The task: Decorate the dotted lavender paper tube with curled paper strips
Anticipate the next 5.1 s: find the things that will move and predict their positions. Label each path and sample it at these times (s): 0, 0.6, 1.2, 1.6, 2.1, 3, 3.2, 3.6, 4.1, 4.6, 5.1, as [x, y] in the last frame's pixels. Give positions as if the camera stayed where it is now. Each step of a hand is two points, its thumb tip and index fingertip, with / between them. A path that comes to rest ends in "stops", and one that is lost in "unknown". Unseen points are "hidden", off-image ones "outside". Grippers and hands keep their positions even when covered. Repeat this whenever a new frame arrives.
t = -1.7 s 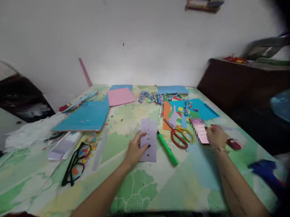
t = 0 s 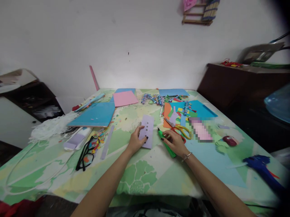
lavender paper with punched holes: [146, 132] [146, 132] [146, 131] [145, 129] [148, 129] [143, 155] [143, 154] stops
left hand: [146, 138]/[145, 128] [146, 138]/[145, 128] [146, 138]/[144, 129] [144, 138]/[143, 128] [147, 138]/[143, 126] [136, 164]/[139, 158] [138, 163]/[139, 162] [135, 153]/[135, 152] [135, 158]/[136, 153] [133, 156]/[133, 154] [138, 154]/[139, 155]
right hand: [163, 139]/[163, 136] [162, 140]/[162, 137] [163, 143]/[161, 137] [165, 142]/[162, 137] [167, 134]/[166, 130] [150, 159]/[149, 160] [152, 157]/[149, 159] [155, 149]/[151, 147] [153, 148]/[151, 149] [151, 152]/[150, 149] [151, 151]/[150, 151]

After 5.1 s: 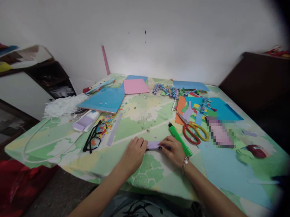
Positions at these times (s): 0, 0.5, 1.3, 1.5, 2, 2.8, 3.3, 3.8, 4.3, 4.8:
lavender paper with punched holes: [151, 146] [150, 144] [151, 145] [153, 138] [162, 127] [165, 134] [168, 117] [164, 92] [164, 90] [165, 87]
left hand: [145, 147]/[146, 148] [141, 144]/[147, 142] [146, 144]/[151, 142] [152, 142]/[155, 144] [166, 129]/[167, 128] [166, 144]/[169, 139] [169, 123]/[169, 122] [164, 98]/[165, 97] [165, 95]/[164, 97] [165, 84]/[167, 93]
right hand: [160, 146]/[158, 146] [159, 142]/[160, 145] [163, 144]/[159, 144] [166, 134]/[161, 135] [166, 115]/[167, 110] [170, 122]/[165, 120] [173, 103]/[171, 90] [168, 76]/[167, 70] [178, 63]/[169, 71] [184, 63]/[178, 71]

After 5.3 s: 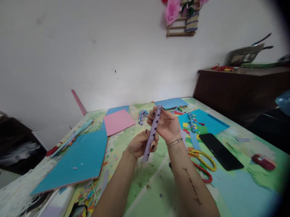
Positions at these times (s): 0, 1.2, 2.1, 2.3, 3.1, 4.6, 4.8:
lavender paper with punched holes: [152, 134] [156, 137] [166, 131] [167, 129] [166, 124] [167, 116] [164, 116]
left hand: [150, 130]/[157, 140] [157, 141]/[155, 150] [164, 141]/[172, 139] [164, 139]/[170, 140] [163, 131]/[161, 127] [163, 132]/[160, 129] [161, 131]/[158, 129]
right hand: [161, 108]/[158, 110] [164, 118]/[159, 119] [174, 107]/[173, 106] [175, 104]/[175, 105] [175, 104]/[177, 105] [174, 103]/[170, 103] [170, 105]/[167, 103]

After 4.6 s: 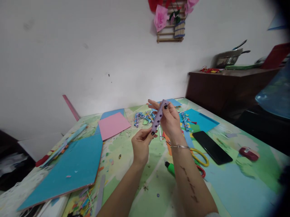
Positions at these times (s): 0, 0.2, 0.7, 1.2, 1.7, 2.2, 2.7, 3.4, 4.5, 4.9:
lavender paper with punched holes: [159, 117] [156, 117] [158, 124] [158, 125] [156, 128] [155, 128] [150, 132] [146, 136] [150, 124] [153, 121]
left hand: [156, 132]/[153, 130] [155, 132]/[152, 130] [159, 134]/[156, 132] [159, 136]/[156, 132] [157, 138]/[156, 134] [156, 137]/[159, 135] [152, 134]/[148, 136] [147, 138]/[152, 144] [151, 129]/[150, 139] [150, 131]/[153, 140]
right hand: [165, 105]/[161, 104] [161, 106]/[159, 105] [160, 105]/[157, 105] [162, 107]/[155, 107] [158, 109]/[152, 110] [153, 111]/[150, 112] [152, 109]/[148, 111] [147, 114]/[143, 113] [152, 108]/[151, 110] [161, 104]/[155, 110]

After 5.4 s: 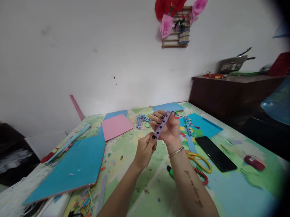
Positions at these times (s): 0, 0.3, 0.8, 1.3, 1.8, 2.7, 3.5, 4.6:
lavender paper with punched holes: [161, 126] [162, 135] [160, 144] [161, 140] [157, 135] [149, 129] [153, 137] [157, 129]
left hand: [155, 134]/[156, 145] [153, 139]/[158, 138] [152, 140]/[155, 145] [154, 141]/[158, 145] [155, 138]/[159, 143] [152, 131]/[154, 134] [153, 138]/[161, 139] [153, 134]/[155, 134]
right hand: [173, 112]/[167, 116] [178, 137]/[169, 129] [169, 149]/[165, 142] [176, 135]/[167, 137] [164, 118]/[161, 122] [150, 117]/[151, 113] [151, 121]/[151, 108] [163, 112]/[165, 101]

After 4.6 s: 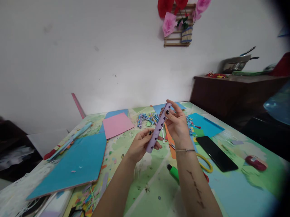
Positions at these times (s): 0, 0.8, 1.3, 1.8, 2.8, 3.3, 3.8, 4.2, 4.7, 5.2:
lavender paper with punched holes: [159, 128] [153, 124] [154, 135] [151, 170] [155, 209] [154, 208] [155, 200] [153, 197] [156, 205] [154, 203]
left hand: [155, 133]/[157, 132] [153, 132]/[153, 130] [147, 137]/[148, 139] [145, 176]/[143, 168] outside/[145, 193] [141, 214]/[143, 193] [136, 202]/[136, 188] [139, 205]/[136, 187] outside outside
right hand: [165, 111]/[167, 100] [160, 113]/[160, 102] [171, 118]/[171, 113] [166, 157]/[166, 149] [175, 195]/[174, 179] [173, 196]/[168, 181] [177, 192]/[172, 179] [175, 191]/[171, 180] [178, 207]/[173, 212] [167, 211]/[164, 214]

